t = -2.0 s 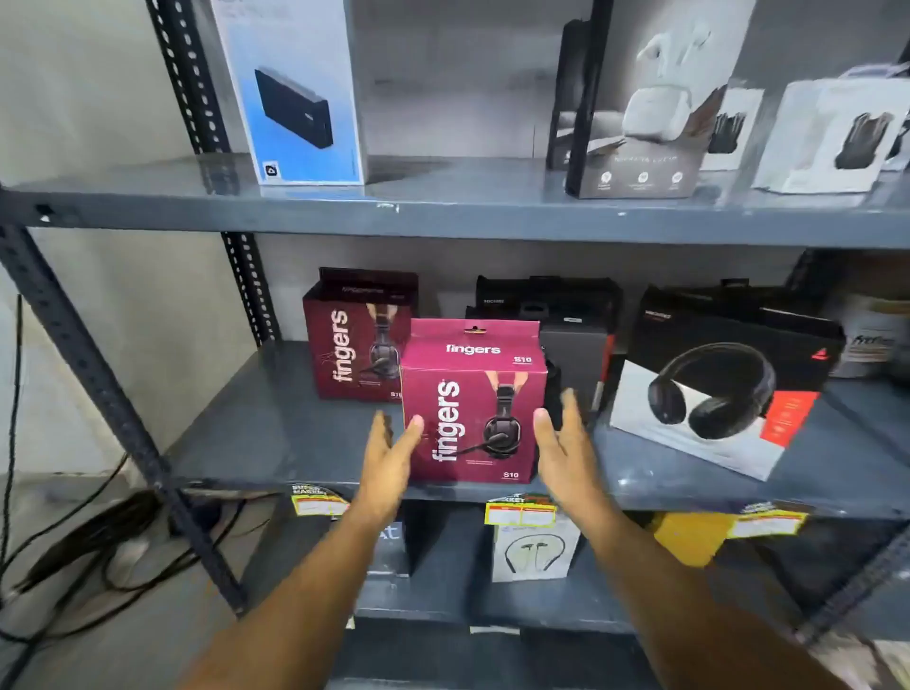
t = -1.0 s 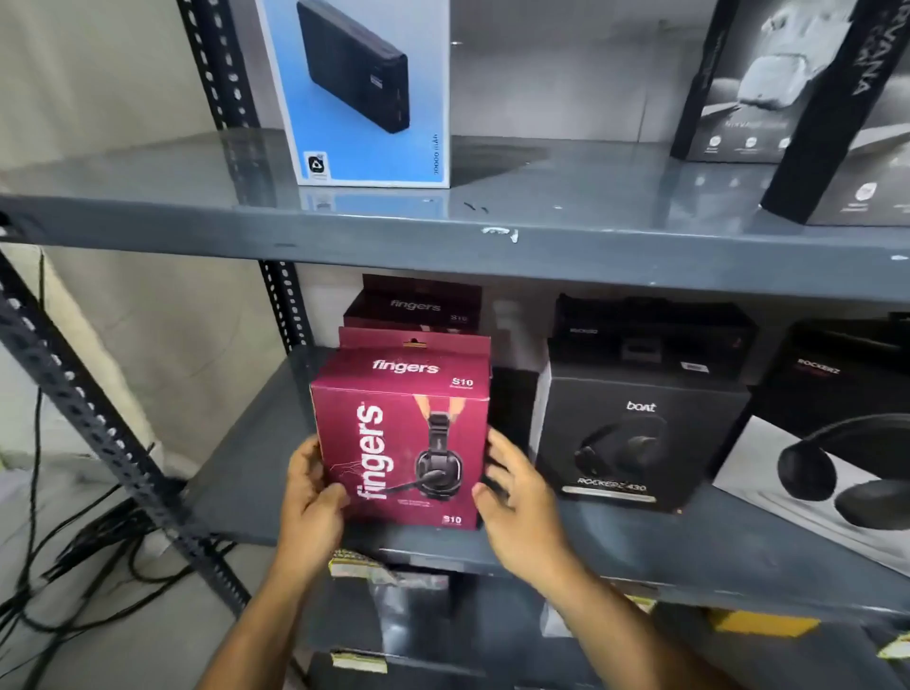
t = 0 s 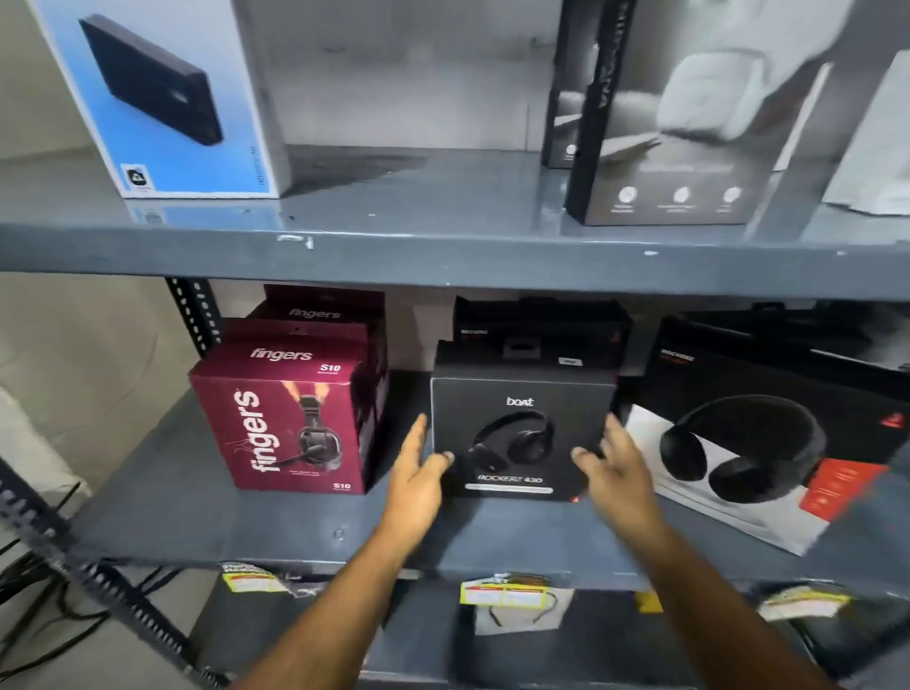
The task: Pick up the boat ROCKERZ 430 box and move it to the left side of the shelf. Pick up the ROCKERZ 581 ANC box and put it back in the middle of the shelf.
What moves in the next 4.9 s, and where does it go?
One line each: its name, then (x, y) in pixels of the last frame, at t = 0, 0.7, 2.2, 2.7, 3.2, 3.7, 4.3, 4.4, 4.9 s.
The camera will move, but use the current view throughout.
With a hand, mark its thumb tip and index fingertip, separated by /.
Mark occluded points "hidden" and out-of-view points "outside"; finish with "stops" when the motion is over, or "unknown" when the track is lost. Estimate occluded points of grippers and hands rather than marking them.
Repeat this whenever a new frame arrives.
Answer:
black boat ROCKERZ 430 box: (518, 432) (639, 493) (349, 483) (330, 489) stops
black, white and red ROCKERZ ANC box: (754, 444) (754, 444) (754, 444) (754, 444) (714, 439) (786, 495) (717, 491) (671, 470) (562, 430)
left hand: (447, 460)/(428, 417) (510, 495)/(486, 436) (273, 578)/(247, 490) (559, 565)/(508, 489) (690, 417)/(643, 399) (711, 523)/(693, 456) (621, 519)/(604, 453) (598, 508)/(564, 444) (497, 475)/(450, 420)
right hand: (566, 454)/(588, 413) (725, 431)/(690, 397) (425, 481)/(432, 430) (642, 488)/(652, 449) (827, 504)/(859, 447) outside/(887, 450) (781, 499)/(776, 452) (725, 506)/(732, 447) (609, 478)/(630, 405)

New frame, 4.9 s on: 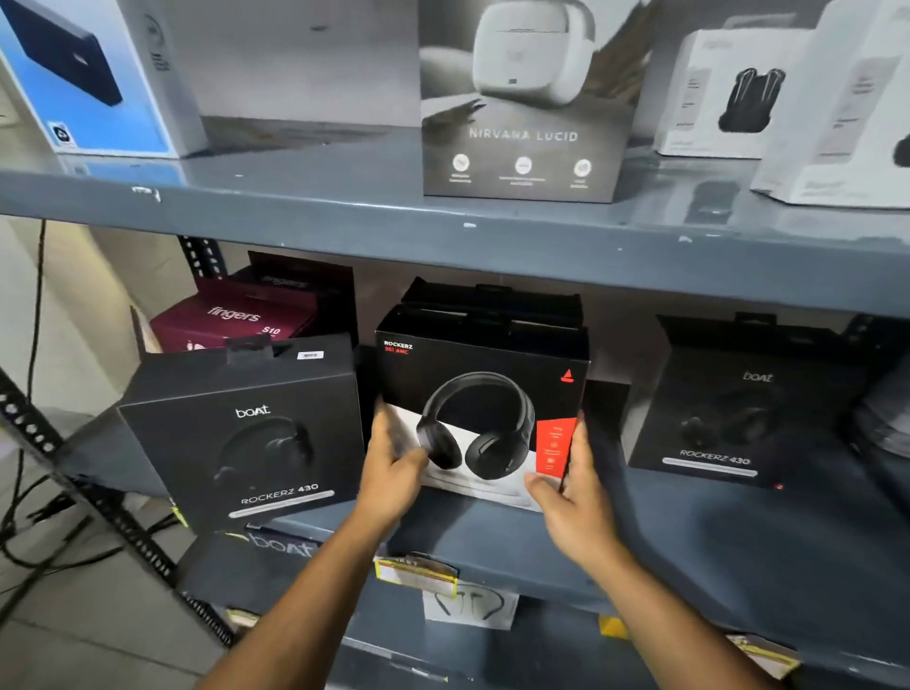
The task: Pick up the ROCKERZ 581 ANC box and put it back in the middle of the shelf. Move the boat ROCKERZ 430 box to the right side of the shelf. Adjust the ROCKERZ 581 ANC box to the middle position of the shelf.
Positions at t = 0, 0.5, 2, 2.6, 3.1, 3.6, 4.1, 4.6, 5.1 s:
black boat ROCKERZ 430 box: (256, 444) (256, 444) (503, 599) (772, 517) (775, 476) (753, 469) (756, 467) stops
black, white and red ROCKERZ ANC box: (479, 420) (491, 405) (491, 405) (491, 405) (491, 405) (491, 405) (491, 405) (491, 405) (478, 418)
left hand: (421, 457)/(388, 398) (389, 579)/(387, 555) outside/(352, 597) (667, 568)/(655, 519) (724, 536)/(627, 440) (701, 496)/(654, 445) (720, 500)/(648, 431) (414, 487)/(341, 460) (406, 415)/(414, 408)
right hand: (526, 477)/(569, 406) (459, 528)/(476, 472) (666, 646)/(668, 547) (830, 578)/(891, 552) outside/(855, 453) (886, 455)/(817, 459) (899, 473)/(854, 457) (585, 478)/(583, 443) (589, 399)/(551, 410)

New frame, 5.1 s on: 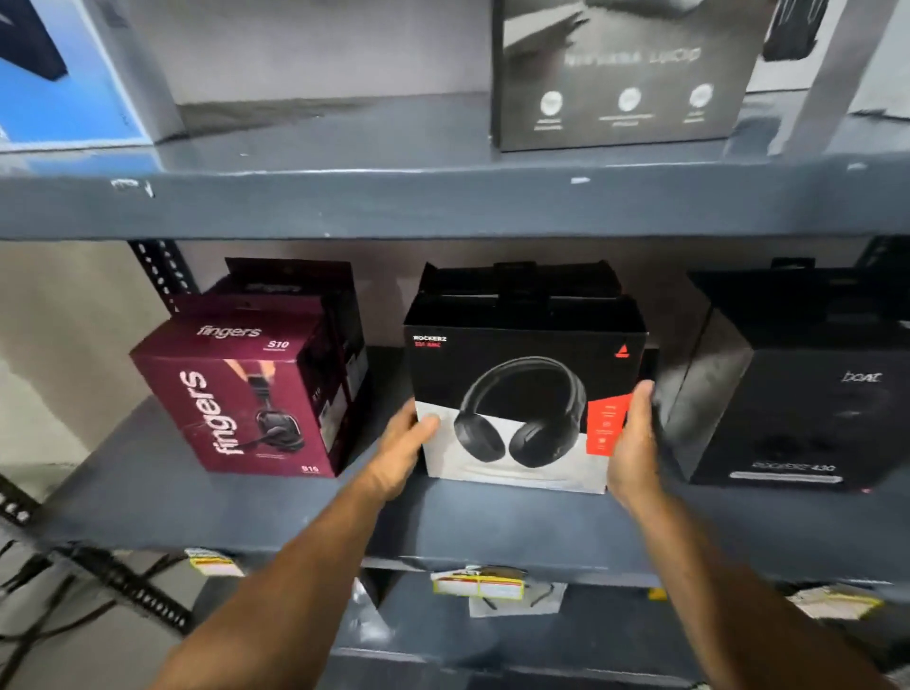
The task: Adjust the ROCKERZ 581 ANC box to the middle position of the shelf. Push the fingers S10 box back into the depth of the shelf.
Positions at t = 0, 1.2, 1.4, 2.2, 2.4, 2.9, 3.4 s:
magenta fingers S10 headset box: (245, 398) (245, 398) (245, 398) (270, 399) (274, 399) (278, 399) (288, 399)
left hand: (441, 416)/(440, 406) (464, 418)/(438, 402) (411, 499)/(379, 443) (214, 412)/(236, 394) (202, 398)/(224, 380) (205, 403)/(238, 388) (212, 399)/(241, 389)
right hand: (642, 371)/(594, 387) (661, 382)/(627, 389) (580, 456)/(571, 444) (313, 354)/(318, 361) (336, 358)/(340, 356) (333, 354)/(339, 368) (354, 359)/(347, 370)

